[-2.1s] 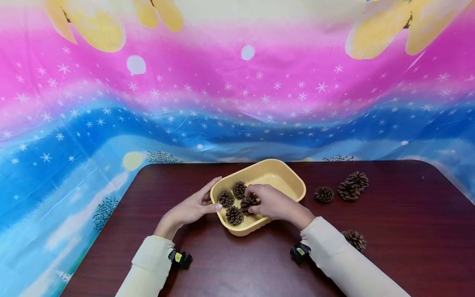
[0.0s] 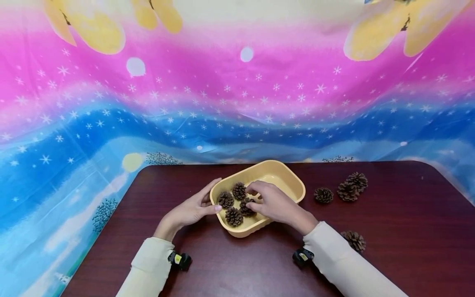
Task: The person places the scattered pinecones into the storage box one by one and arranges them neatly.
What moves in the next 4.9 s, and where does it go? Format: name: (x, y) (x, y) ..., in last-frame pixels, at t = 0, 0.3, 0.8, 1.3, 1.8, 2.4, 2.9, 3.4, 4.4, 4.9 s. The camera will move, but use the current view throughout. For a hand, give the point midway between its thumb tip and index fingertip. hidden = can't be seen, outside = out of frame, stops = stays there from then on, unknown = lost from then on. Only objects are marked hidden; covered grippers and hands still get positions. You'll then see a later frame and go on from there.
right hand: (248, 200) (248, 199) (249, 200) (252, 200) (258, 202) (270, 205) (283, 207) (297, 206) (331, 212) (342, 216)

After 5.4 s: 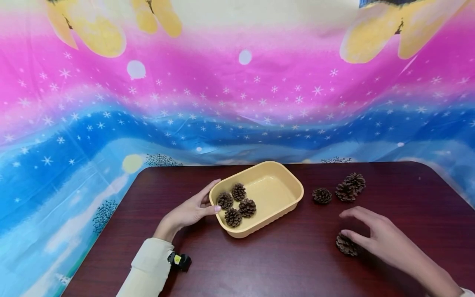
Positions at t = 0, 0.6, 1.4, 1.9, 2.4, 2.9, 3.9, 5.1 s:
brown pinecone: (347, 243) (347, 243) (349, 242) (349, 242) (348, 241) (346, 239) (342, 233) (325, 217)
right hand: (344, 226) (342, 236) (346, 244) (346, 243) (346, 240) (345, 238) (341, 233) (324, 216)

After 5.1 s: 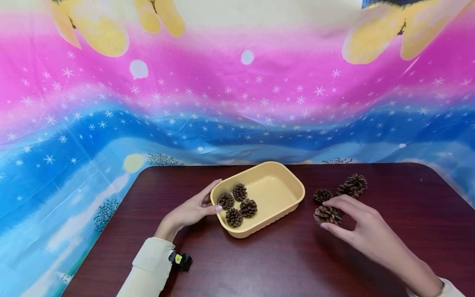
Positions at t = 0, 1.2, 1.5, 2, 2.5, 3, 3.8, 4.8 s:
brown pinecone: (327, 216) (300, 203) (294, 200) (287, 198) (281, 198) (276, 198) (262, 190) (257, 181)
right hand: (326, 216) (297, 202) (291, 200) (284, 198) (279, 197) (274, 198) (259, 189) (253, 181)

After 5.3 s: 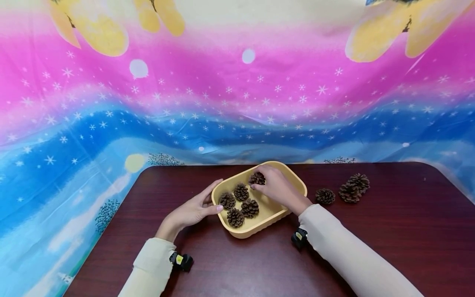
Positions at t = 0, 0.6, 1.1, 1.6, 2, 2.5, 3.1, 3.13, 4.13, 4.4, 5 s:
right hand: (254, 181) (253, 183) (253, 186) (252, 186) (252, 185) (252, 183) (253, 181) (254, 181) (274, 179) (284, 177) (317, 176)

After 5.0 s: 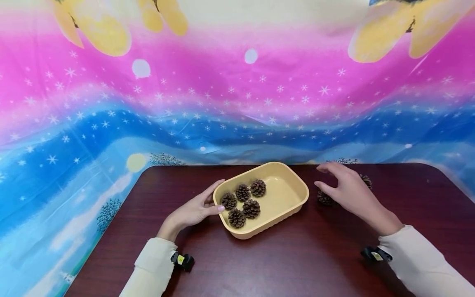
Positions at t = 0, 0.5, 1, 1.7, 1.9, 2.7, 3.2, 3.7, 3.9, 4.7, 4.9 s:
small brown pinecone: (324, 198) (324, 198) (324, 198) (326, 197) (326, 197) (327, 196) (325, 184) (320, 179) (314, 179) (284, 186) (279, 189)
right hand: (319, 176) (328, 185) (326, 191) (325, 196) (325, 196) (327, 195) (325, 185) (319, 179) (314, 178) (284, 184) (279, 186)

